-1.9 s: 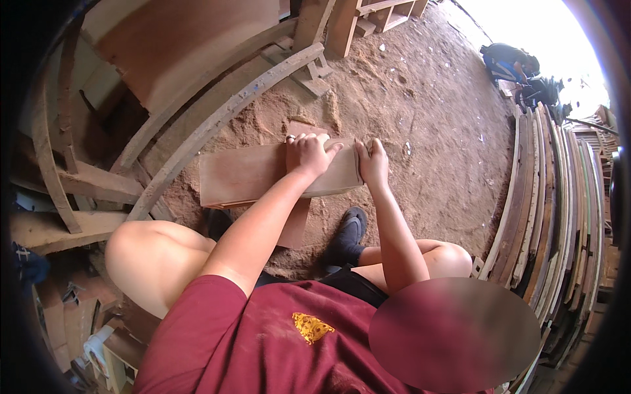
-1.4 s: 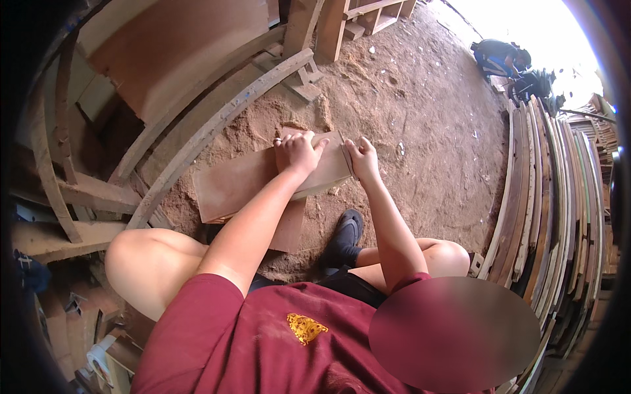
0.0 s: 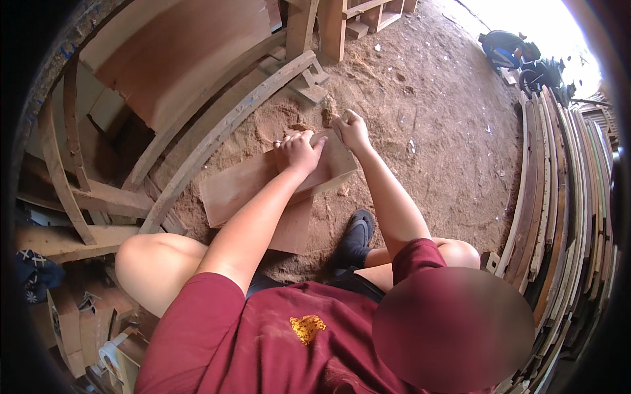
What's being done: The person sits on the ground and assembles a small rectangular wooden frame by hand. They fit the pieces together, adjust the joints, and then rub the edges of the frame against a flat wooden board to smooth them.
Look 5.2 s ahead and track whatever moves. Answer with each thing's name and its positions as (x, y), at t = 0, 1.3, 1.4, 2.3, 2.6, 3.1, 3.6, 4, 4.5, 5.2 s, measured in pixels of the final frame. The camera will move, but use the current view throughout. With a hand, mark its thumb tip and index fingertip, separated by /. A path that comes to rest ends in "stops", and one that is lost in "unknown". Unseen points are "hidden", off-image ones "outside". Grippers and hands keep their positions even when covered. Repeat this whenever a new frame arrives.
rectangular wooden box frame: (276, 178) (278, 181) (279, 180) (281, 179) (280, 177) (280, 177) (280, 176) (282, 171) (278, 195) (296, 203)
small dark sanding block: (340, 130) (353, 166) (355, 163) (358, 169) (353, 151) (354, 162) (371, 174) (382, 158) (358, 193) (353, 202)
left hand: (325, 140)/(312, 137) (334, 152)/(321, 147) (335, 151)/(323, 146) (335, 150)/(323, 146) (336, 148)/(323, 146) (335, 149)/(321, 144) (314, 194)/(321, 157) (264, 158)/(281, 136) (259, 164)/(261, 165) (307, 168)/(288, 181)
right hand: (334, 117)/(341, 125) (350, 146)/(361, 157) (352, 145)/(361, 157) (356, 152)/(363, 160) (351, 132)/(360, 144) (352, 146)/(362, 153) (366, 168)/(371, 169) (382, 137)/(378, 151) (346, 160)/(337, 181) (346, 174)/(339, 185)

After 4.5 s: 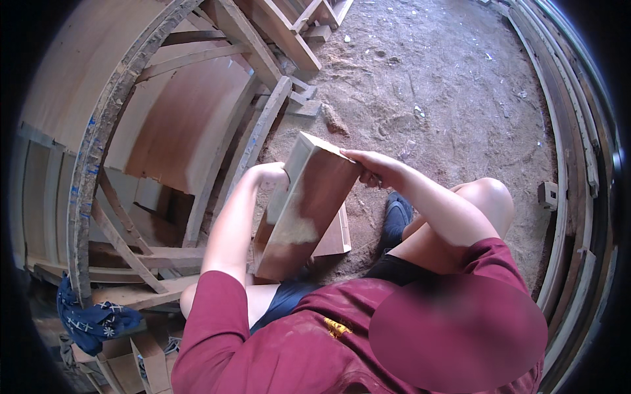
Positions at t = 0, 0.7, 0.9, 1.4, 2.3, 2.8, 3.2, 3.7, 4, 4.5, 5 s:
rectangular wooden box frame: (304, 205) (323, 206) (308, 193) (311, 184) (316, 195) (302, 196) (303, 196) (302, 197) (306, 194) (308, 193) (311, 193)
small dark sanding block: (369, 177) (377, 188) (369, 184) (355, 159) (375, 158) (387, 158) (379, 167) (375, 160) (371, 143) (366, 141) (363, 139)
left hand: (284, 185)/(287, 185) (315, 173)/(311, 190) (308, 158)/(304, 173) (319, 152)/(307, 170) (328, 160)/(308, 176) (330, 158)/(321, 158) (337, 153)/(324, 159) (336, 153)/(323, 159) (341, 150)/(328, 157) stops
right hand: (343, 152)/(346, 173) (360, 164)/(358, 177) (356, 165)/(352, 180) (342, 162)/(353, 149) (341, 254)/(339, 236) (374, 160)/(384, 156) (372, 167)/(377, 158) (365, 155)/(373, 153) (359, 130)/(365, 131) (355, 127)/(367, 131) (352, 126)/(365, 129)

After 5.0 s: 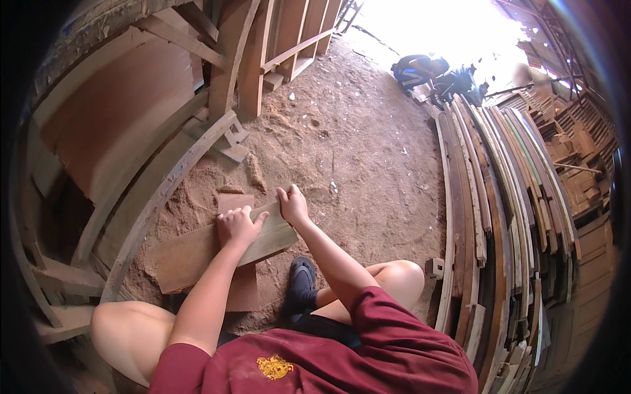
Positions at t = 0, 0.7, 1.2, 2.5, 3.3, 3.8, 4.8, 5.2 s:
rectangular wooden box frame: (225, 248) (222, 249) (219, 245) (215, 251) (221, 248) (218, 248) (226, 227) (229, 233)
small dark sanding block: (284, 204) (291, 215) (281, 207) (288, 216) (288, 216) (295, 242) (314, 210) (312, 214)
left hand: (266, 215)/(249, 216) (265, 215)/(246, 215) (262, 214)/(244, 212) (261, 214)/(243, 207) (267, 214)/(247, 212) (268, 213)/(249, 207) (212, 216)/(219, 227) (235, 236)/(238, 241)
right hand: (278, 189)/(288, 195) (280, 200)/(289, 207) (275, 195)/(284, 203) (276, 202)/(285, 209) (283, 203)/(292, 211) (294, 224)/(299, 226) (321, 191)/(315, 193) (303, 203)/(305, 202)

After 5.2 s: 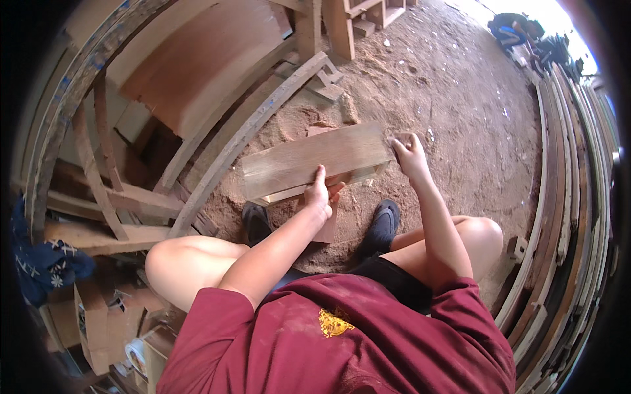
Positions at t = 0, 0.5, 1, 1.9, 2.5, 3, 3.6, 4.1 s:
rectangular wooden box frame: (315, 163) (324, 174) (349, 179) (337, 177) stops
small dark sanding block: (400, 151) (317, 158) (309, 154) (306, 145) (321, 152) (304, 144) (305, 140) (310, 144)
left hand: (320, 165)/(324, 172) (331, 171)/(335, 173) (352, 179)/(351, 168) (344, 177)/(351, 172) (347, 176)/(333, 159) (292, 156)/(279, 163) (277, 136)/(286, 147) (277, 137)/(286, 146)
right hand: (392, 138)/(395, 138) (315, 166)/(307, 149) (298, 178)/(300, 143) (292, 162)/(298, 130) (307, 170)/(309, 139) (296, 144)/(294, 129) (295, 145)/(292, 128) (298, 147)/(297, 131)

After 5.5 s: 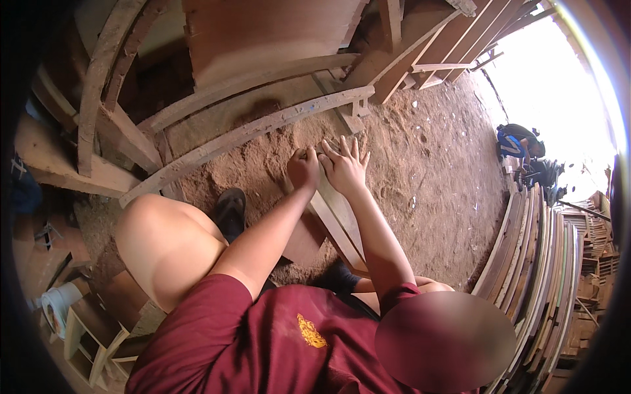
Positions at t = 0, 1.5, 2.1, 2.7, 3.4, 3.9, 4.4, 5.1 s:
rectangular wooden box frame: (344, 211) (342, 205) (341, 205) (342, 206) (330, 207) (316, 188) (311, 195) (301, 195)
small dark sanding block: (335, 161) (340, 177) (340, 159) (340, 150) (407, 239) (396, 220) (371, 211) (370, 236)
left hand: (308, 144)/(309, 154) (307, 143)/(305, 156) (312, 145)/(312, 156) (313, 144)/(312, 156) (300, 142)/(274, 158) (250, 158)/(264, 163) (284, 187)/(275, 195) (357, 183)/(338, 180)
right hand: (323, 161)/(326, 145) (332, 179)/(333, 167) (332, 153)/(336, 151) (331, 143)/(339, 143) (412, 223)/(402, 232) (414, 209)/(406, 209) (362, 206)/(375, 206) (370, 224)/(375, 217)

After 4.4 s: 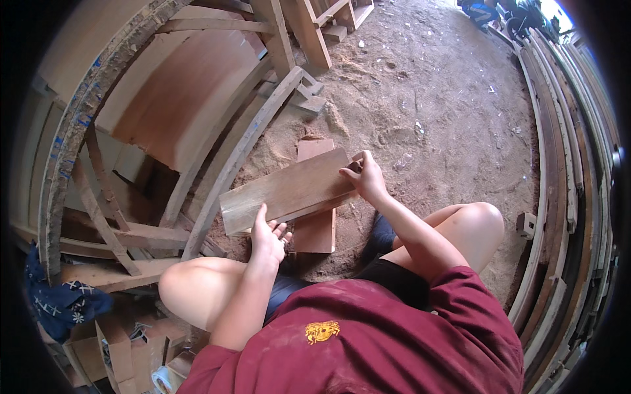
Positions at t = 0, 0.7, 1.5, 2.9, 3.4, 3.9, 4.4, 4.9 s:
small dark sanding block: (355, 168) (368, 191) (360, 171) (369, 194) (346, 160) (354, 176) (342, 153) (388, 188)
left hand: (260, 202)/(268, 210) (323, 155)/(311, 163) (324, 155)/(312, 163) (324, 156)/(311, 161) (322, 155)/(310, 162) (324, 155)/(312, 162) (321, 155)/(309, 163) (321, 197)/(310, 165)
right hand: (341, 170)/(356, 161) (360, 180)/(363, 171) (348, 158)/(358, 162) (358, 183)/(370, 187) (333, 152)/(350, 151) (342, 169)/(359, 166) (330, 146)/(347, 146) (379, 192)/(392, 193)

